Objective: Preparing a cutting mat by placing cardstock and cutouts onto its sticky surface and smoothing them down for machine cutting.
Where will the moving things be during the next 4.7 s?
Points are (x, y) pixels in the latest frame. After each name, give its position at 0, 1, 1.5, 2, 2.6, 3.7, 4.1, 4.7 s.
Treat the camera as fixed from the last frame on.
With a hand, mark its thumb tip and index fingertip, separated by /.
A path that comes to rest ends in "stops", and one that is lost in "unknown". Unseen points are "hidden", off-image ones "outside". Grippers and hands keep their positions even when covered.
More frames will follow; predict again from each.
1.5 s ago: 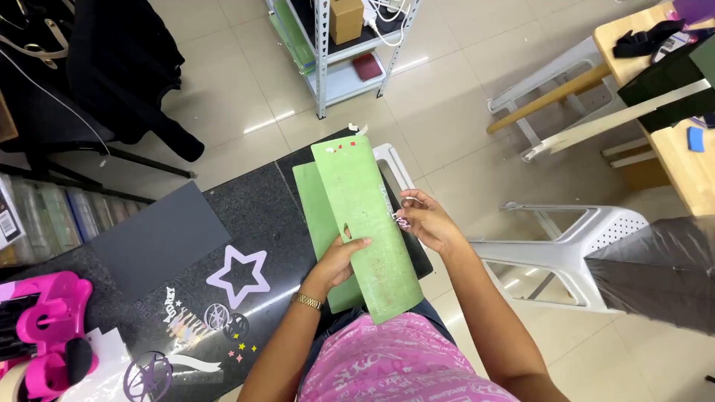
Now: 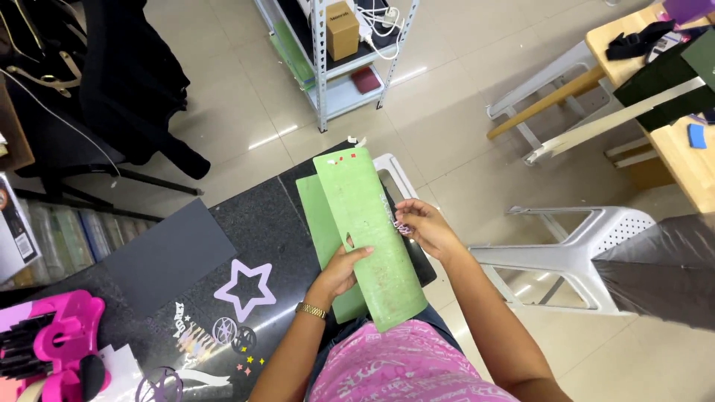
green cutting mat: (363, 238) (363, 239) (362, 240) (362, 232) (165, 321) hidden hidden outside
KATS word cutout: (401, 227) (406, 220) (408, 221) (423, 216) (397, 221) (208, 296) (210, 295) (201, 284)
EYE word cutout: (387, 207) (383, 204) (382, 204) (378, 195) (188, 343) hidden hidden outside
left hand: (374, 250)/(370, 233) (366, 251)/(363, 235) (366, 251)/(363, 236) (356, 251)/(350, 237) outside unknown
right hand: (397, 218)/(396, 205) (401, 212)/(403, 202) (405, 213)/(408, 205) (419, 213)/(421, 203) (403, 204)/(407, 183) (215, 274)/(206, 268) (214, 272)/(211, 268) (241, 240)/(245, 241)

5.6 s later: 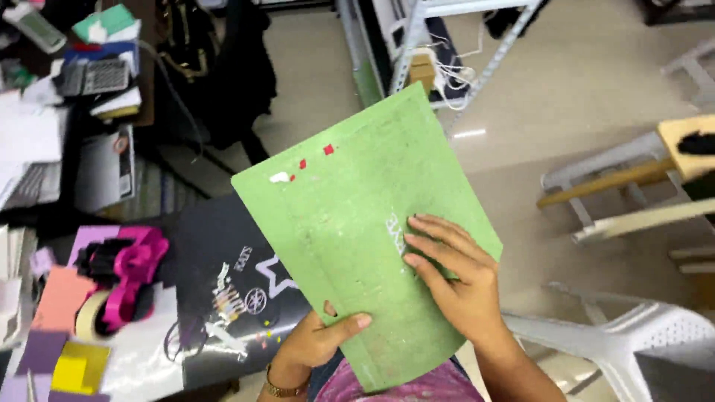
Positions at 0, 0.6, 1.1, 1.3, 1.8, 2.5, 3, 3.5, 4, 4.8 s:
green cutting mat: (374, 229) (373, 223) (372, 215) (370, 215) (383, 210) (384, 219) (384, 218) (387, 218) (399, 219) (401, 221)
EYE word cutout: (395, 234) (383, 219) (385, 217) (387, 214) (394, 206) (397, 206) stops
left hand: (368, 315)/(368, 315) (352, 302)/(364, 274) (353, 296)/(366, 278) (354, 295)/(367, 286) (363, 290)/(375, 264) (366, 292)/(376, 266) (365, 293)/(374, 269) (366, 295)/(376, 271) (368, 298)/(376, 274) (368, 300)/(375, 272)
right hand: (405, 256)/(405, 238) (391, 239)/(391, 228) (385, 238)/(396, 218) (390, 233)/(396, 222) (396, 222)/(400, 225) (415, 213)/(414, 220) (408, 218)/(409, 213) (405, 217)/(407, 213) (407, 215)/(410, 220) (404, 215)/(405, 213)

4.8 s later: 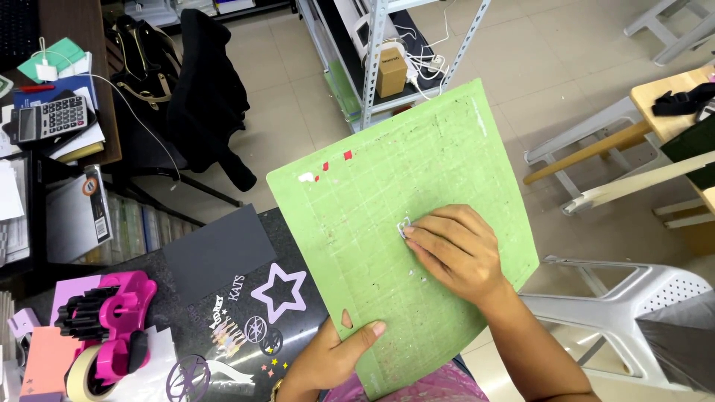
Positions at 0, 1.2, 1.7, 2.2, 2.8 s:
green cutting mat: (402, 234) outside hidden hidden outside
EYE word cutout: (403, 229) (300, 269) (207, 347) (202, 349) hidden
left hand: (380, 323)/(383, 290) outside unknown
right hand: (408, 236)/(408, 233) (319, 254)/(322, 253) (213, 329)/(211, 329) (207, 340)/(206, 328) outside

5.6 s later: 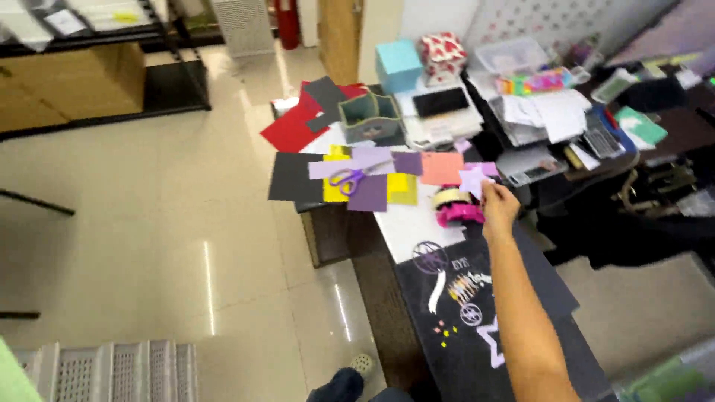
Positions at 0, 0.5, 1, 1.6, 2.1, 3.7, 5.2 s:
green cutting mat: hidden hidden (431, 238) (471, 277) (460, 270) hidden outside
small solid lilac star: (474, 181) (423, 165) stops
right hand: (482, 182)/(483, 185) (481, 164)/(482, 170) (512, 382)/(522, 354) (519, 379)/(523, 375) (497, 365)/(502, 364) unknown

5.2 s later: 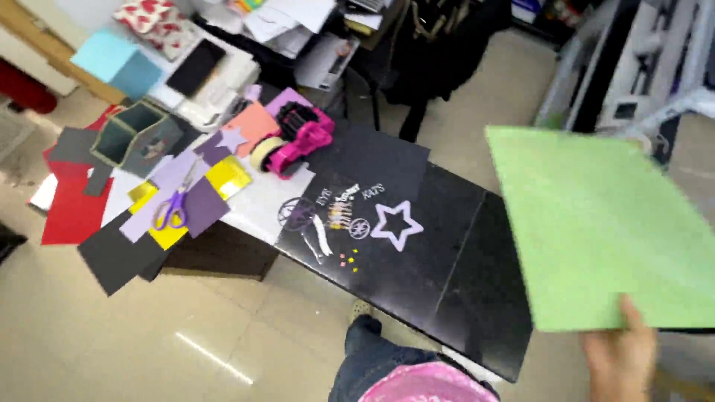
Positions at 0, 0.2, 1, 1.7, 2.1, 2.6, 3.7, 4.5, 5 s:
green cutting mat: (603, 234) (550, 268) (518, 279) (503, 284) (490, 286) stops
black cardstock sheet: (378, 164) (378, 164) (390, 160) (374, 156) (361, 130) (401, 198) (478, 245) stops
right hand: (623, 298)/(631, 272) (552, 308)/(555, 299) (485, 318)/(477, 320) (463, 329)/(465, 347) (447, 344)/(436, 354) (513, 321)/(517, 312) (494, 260)/(514, 243) (488, 264)/(507, 246) (487, 265)/(506, 247)

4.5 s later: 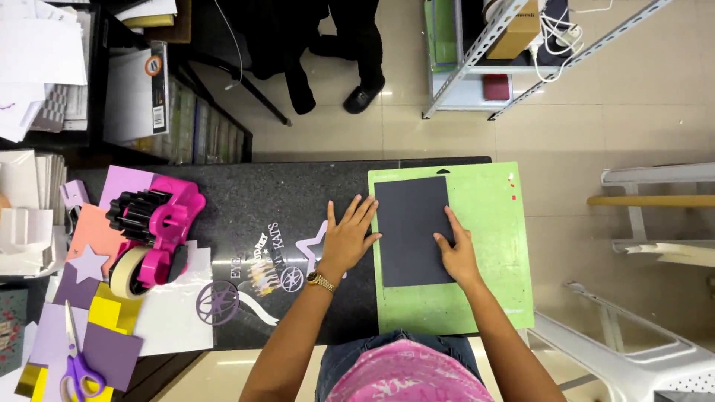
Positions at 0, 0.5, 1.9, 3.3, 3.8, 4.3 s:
left hand: (382, 234)/(378, 203) (382, 232)/(378, 200) (380, 232)/(376, 200) (382, 230)/(378, 201) (390, 227)/(390, 204) (443, 229)/(431, 198)
right hand: (438, 239)/(448, 210) (437, 238)/(447, 210) (432, 233)/(442, 207) (386, 218)/(391, 190) (397, 275)/(402, 247) (398, 316)/(405, 285)

